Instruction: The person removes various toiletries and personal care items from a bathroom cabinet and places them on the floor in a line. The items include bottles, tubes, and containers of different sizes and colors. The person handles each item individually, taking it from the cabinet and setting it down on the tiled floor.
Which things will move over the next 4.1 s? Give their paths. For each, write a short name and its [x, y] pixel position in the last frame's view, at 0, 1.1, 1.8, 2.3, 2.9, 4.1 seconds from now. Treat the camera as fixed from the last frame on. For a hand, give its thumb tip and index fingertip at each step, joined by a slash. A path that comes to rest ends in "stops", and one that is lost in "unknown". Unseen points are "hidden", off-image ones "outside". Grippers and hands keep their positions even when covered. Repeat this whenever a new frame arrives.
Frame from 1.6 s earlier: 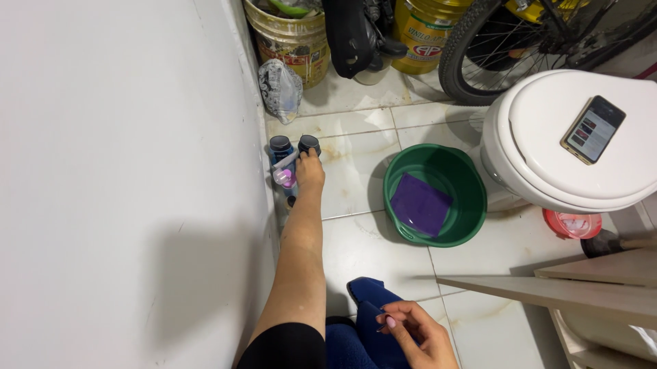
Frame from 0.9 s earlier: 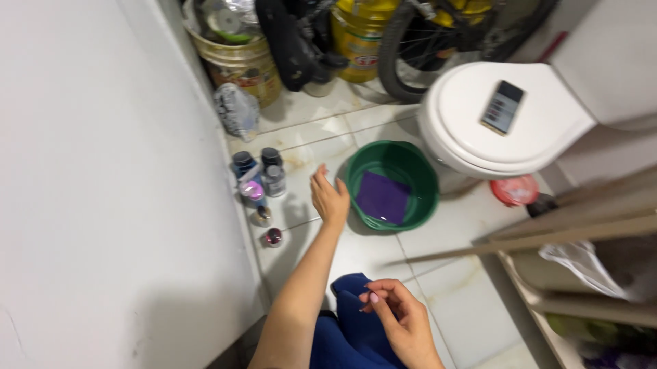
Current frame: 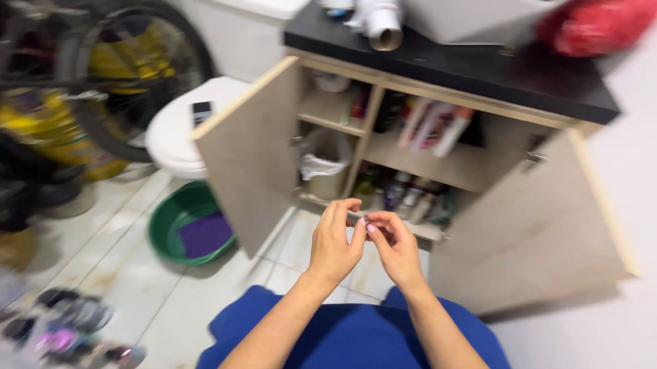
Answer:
white bottle with peach cap: [452, 132] [452, 132] [452, 125] [452, 125] [445, 151] [204, 251]
left hand: [361, 222]/[357, 204] [450, 121]/[447, 100] [467, 95]/[460, 81] [462, 109]/[460, 103] [432, 130]/[428, 118] [171, 206]/[172, 209]
right hand: [371, 228]/[369, 218] [423, 197]/[423, 194] [420, 198]/[420, 195] [421, 191]/[420, 187] [432, 192]/[470, 172] [248, 267]/[234, 274]

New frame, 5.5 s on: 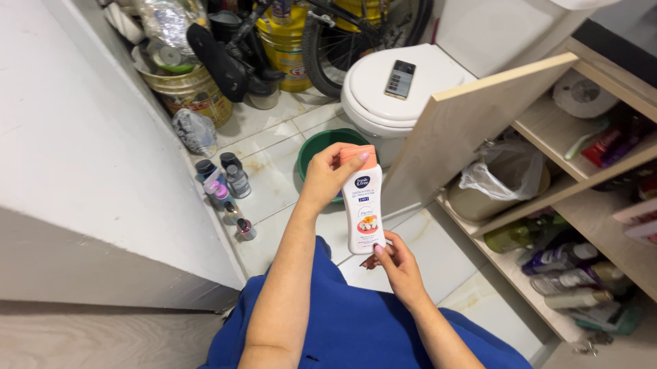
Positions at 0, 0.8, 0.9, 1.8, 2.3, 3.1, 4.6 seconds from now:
white bottle with peach cap: [363, 203] [265, 186] [262, 190] [238, 193] [241, 189] [248, 192] [248, 192]
left hand: [365, 157]/[364, 150] [273, 184]/[264, 174] [270, 188]/[261, 178] [233, 194]/[232, 187] [234, 194]/[232, 179] [336, 202]/[325, 186] [635, 285]/[648, 271]
right hand: [378, 247]/[372, 234] [364, 255]/[360, 241] [365, 256]/[363, 241] [353, 259]/[352, 246] [356, 259]/[355, 246] [411, 286]/[409, 268] [617, 282]/[619, 278]

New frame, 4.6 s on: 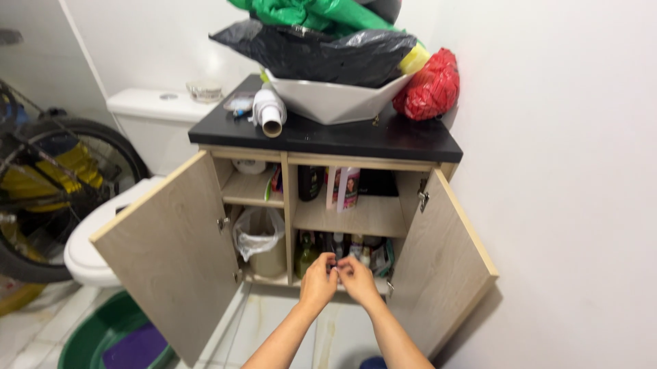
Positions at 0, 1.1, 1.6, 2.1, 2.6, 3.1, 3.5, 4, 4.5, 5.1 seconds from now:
lilac bottle with magenta pump: [347, 191] [349, 189] [355, 184] [348, 222] [243, 303] [171, 340] [133, 359] outside outside outside
left hand: [335, 268]/[332, 255] [352, 157]/[343, 152] [363, 161]/[355, 154] [343, 193]/[333, 192] [224, 276]/[213, 273] [120, 309]/[122, 308] [80, 327]/[83, 326] outside outside outside
right hand: [340, 269]/[340, 266] [329, 276]/[327, 270] [331, 273]/[326, 266] [328, 277]/[326, 273] [275, 321]/[276, 296] [211, 365]/[214, 336] outside/[186, 357] outside outside outside

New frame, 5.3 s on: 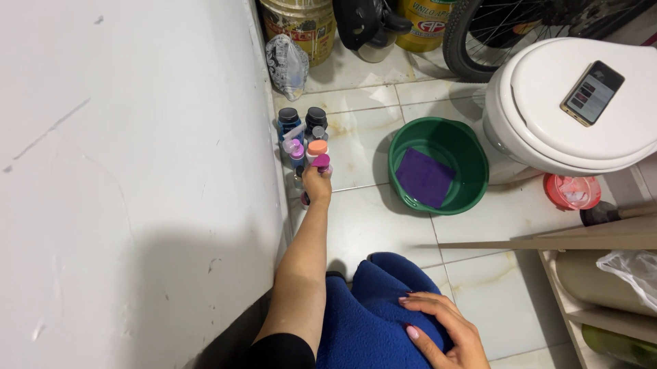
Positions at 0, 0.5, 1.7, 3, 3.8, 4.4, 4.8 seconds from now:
left hand: [327, 172]/[323, 163] [330, 172]/[313, 158] outside outside outside outside outside
right hand: [409, 328]/[406, 306] [411, 327]/[407, 307] outside outside outside outside outside

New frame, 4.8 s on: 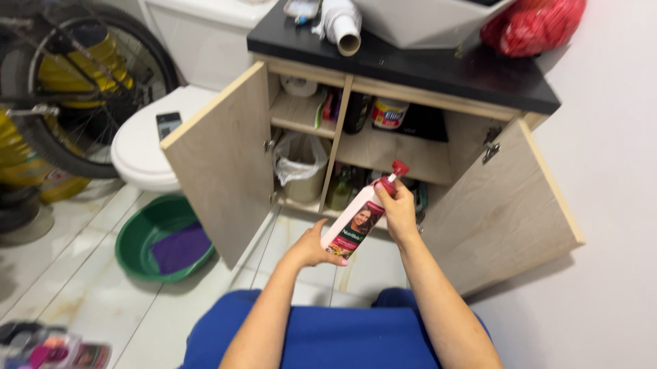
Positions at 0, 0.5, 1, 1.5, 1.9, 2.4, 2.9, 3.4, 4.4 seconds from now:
pale pink bottle with red pump: [356, 222] [316, 232] [269, 216] [220, 259] [162, 296] [56, 309] outside outside outside
left hand: [343, 262]/[325, 220] [311, 278]/[314, 251] [285, 282]/[279, 241] [228, 249]/[215, 225] [161, 255]/[151, 241] [45, 273]/[42, 270] outside outside outside
right hand: [377, 185]/[377, 183] [331, 216]/[322, 203] [282, 268]/[277, 239] [255, 292]/[246, 261] [240, 304]/[228, 281] [240, 308]/[232, 303] [221, 292]/[215, 291] [191, 332]/[184, 333] [191, 340]/[183, 342]

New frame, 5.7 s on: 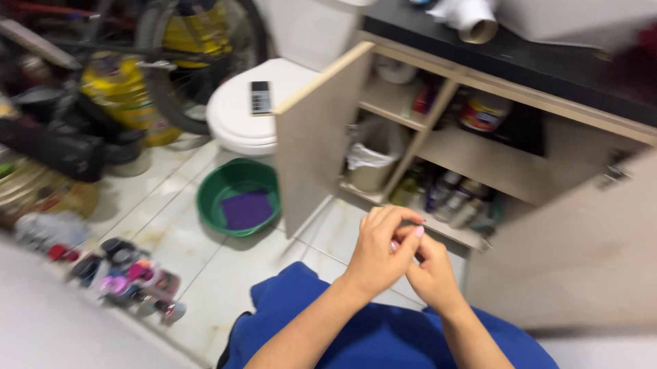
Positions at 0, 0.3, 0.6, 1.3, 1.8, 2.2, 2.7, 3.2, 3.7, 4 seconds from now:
black and green shampoo bottle: [450, 110] [450, 110] [450, 110] [450, 110] [450, 110] [453, 105] [457, 98] [460, 98] [486, 131] [452, 167]
left hand: [418, 233]/[416, 222] [441, 222]/[437, 214] [408, 211]/[409, 209] [453, 213]/[450, 209] [468, 147]/[460, 131] [469, 87]/[464, 70] [494, 47]/[495, 30] [491, 65]/[493, 46] [485, 137]/[503, 109] [452, 158]/[442, 133]
right hand: [395, 250]/[390, 238] [437, 231]/[434, 218] [442, 222]/[440, 212] [459, 216]/[459, 207] [456, 212]/[459, 197] [455, 207]/[456, 193] [452, 209]/[449, 202] [449, 207]/[447, 199] [454, 199]/[457, 188] [446, 202]/[482, 177]

